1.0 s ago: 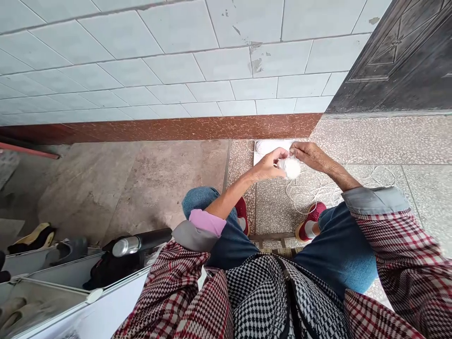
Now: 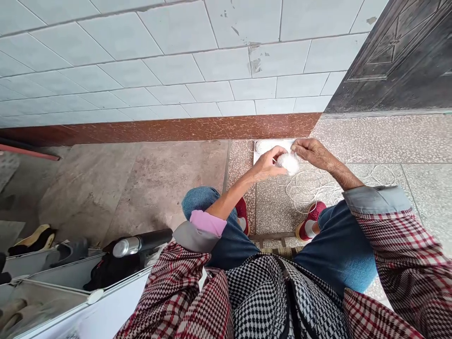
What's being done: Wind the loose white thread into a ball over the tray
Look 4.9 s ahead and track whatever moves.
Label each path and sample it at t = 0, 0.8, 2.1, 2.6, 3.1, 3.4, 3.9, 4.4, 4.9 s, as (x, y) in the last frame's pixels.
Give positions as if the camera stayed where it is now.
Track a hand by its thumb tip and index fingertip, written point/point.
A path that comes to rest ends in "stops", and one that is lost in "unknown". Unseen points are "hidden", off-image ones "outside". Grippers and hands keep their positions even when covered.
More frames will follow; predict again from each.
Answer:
white thread ball: (288, 164) (286, 159) (263, 128) (199, 119) (245, 116) (277, 128) (293, 146) (296, 153) (294, 147)
loose white thread: (311, 188) (310, 188) (322, 192) (325, 191) (327, 190) (312, 188) stops
left hand: (285, 172)/(286, 156) (284, 166)/(285, 153) (258, 128)/(258, 123) (194, 114)/(193, 114) (241, 115)/(241, 115) (273, 126)/(271, 125) (285, 148)/(286, 137) (287, 159)/(285, 145) (286, 154)/(293, 135)

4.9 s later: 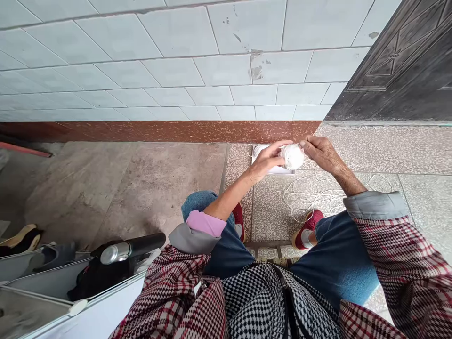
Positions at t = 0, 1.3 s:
white thread ball: (293, 156) (282, 167)
left hand: (285, 163)/(292, 144) (277, 174)/(283, 159)
right hand: (296, 142)/(301, 152) (288, 156)/(294, 165)

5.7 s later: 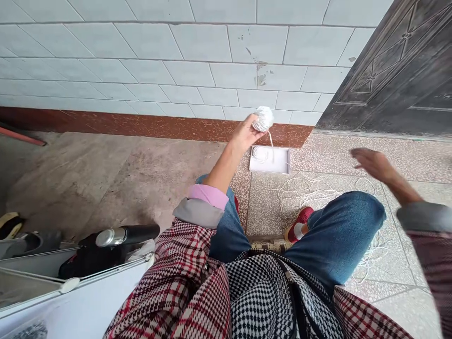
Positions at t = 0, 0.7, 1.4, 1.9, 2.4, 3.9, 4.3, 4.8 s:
white thread ball: (263, 119) (260, 127) (228, 124) (266, 121) (252, 116) (254, 124) (268, 133) (292, 160)
loose white thread: (311, 191) (310, 189) (304, 192) (299, 193) (299, 190) (311, 192) (298, 189) (304, 189)
left hand: (258, 112)/(255, 110) (253, 121)/(250, 117) (226, 118)/(221, 118) (259, 114)/(258, 114) (245, 111)/(244, 111) (250, 121)/(247, 119) (265, 130)/(261, 132) (288, 157)/(289, 151)
right hand: (331, 153)/(333, 151) (333, 131)/(328, 147) unknown

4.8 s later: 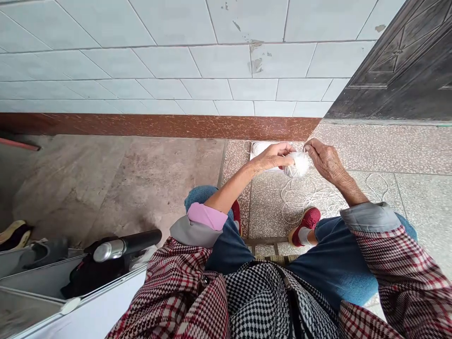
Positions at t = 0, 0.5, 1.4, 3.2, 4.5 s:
white thread ball: (297, 165) (282, 150) (280, 147) (240, 113) (280, 147)
loose white thread: (311, 194) (307, 195) (307, 195) (321, 194) (306, 196)
left hand: (293, 162)/(294, 154) (282, 155)/(283, 142) (281, 151)/(271, 140) (234, 109)/(232, 109) (280, 155)/(275, 141)
right hand: (303, 145)/(306, 153) (291, 157)/(292, 166) (285, 162)/(288, 170) (387, 137)/(386, 146) (288, 150)/(290, 159)

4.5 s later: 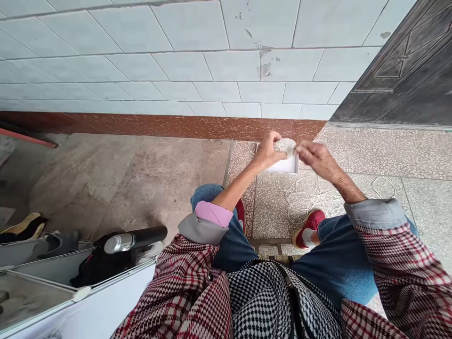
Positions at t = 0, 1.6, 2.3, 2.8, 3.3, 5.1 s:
white thread ball: (285, 148) (264, 121) (294, 157) (292, 155) (286, 147) (293, 127)
loose white thread: (311, 196) (322, 198) (316, 193) (315, 193) (315, 193) (323, 201)
left hand: (285, 156)/(280, 142) (263, 122)/(259, 117) (294, 164)/(295, 150) (290, 165)/(286, 149) (287, 156)/(285, 141) (285, 127)/(291, 117)

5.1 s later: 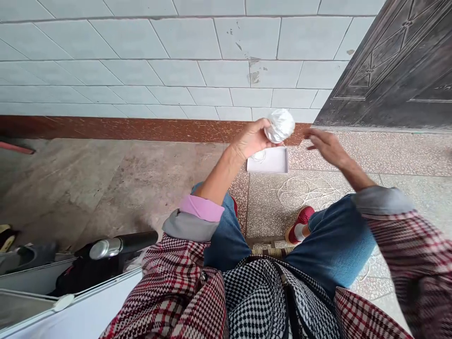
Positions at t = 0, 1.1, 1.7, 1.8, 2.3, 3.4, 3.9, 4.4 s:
white thread ball: (280, 125) (267, 132) (276, 144) (287, 154) (284, 139) (182, 126) (278, 131) (293, 149)
loose white thread: (309, 192) (309, 192) (302, 186) (303, 185) (304, 188) hidden (304, 191) (305, 191)
left hand: (273, 124)/(279, 117) (263, 132)/(264, 126) (279, 152)/(274, 139) (284, 161)/(283, 147) (280, 143)/(281, 135) (178, 116)/(182, 123) (276, 127)/(272, 125) (293, 156)/(290, 141)
right hand: (308, 133)/(305, 137) (331, 140)/(335, 140) (283, 155)/(285, 166) (292, 144)/(294, 156) (289, 147)/(295, 158) unknown

